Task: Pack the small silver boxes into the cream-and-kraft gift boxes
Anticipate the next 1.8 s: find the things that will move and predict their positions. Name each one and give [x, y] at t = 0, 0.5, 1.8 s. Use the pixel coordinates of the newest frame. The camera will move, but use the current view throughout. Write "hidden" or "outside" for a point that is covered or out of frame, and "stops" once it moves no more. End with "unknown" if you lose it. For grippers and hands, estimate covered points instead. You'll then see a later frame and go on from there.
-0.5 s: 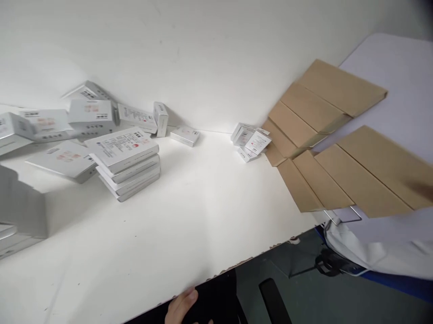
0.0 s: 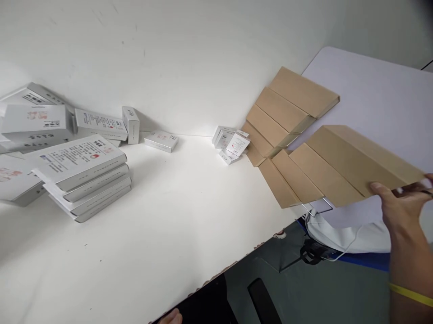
stack of small silver boxes: [85, 176] [85, 176] [108, 174]
cream-and-kraft gift box: [289, 196] [211, 242] [206, 201]

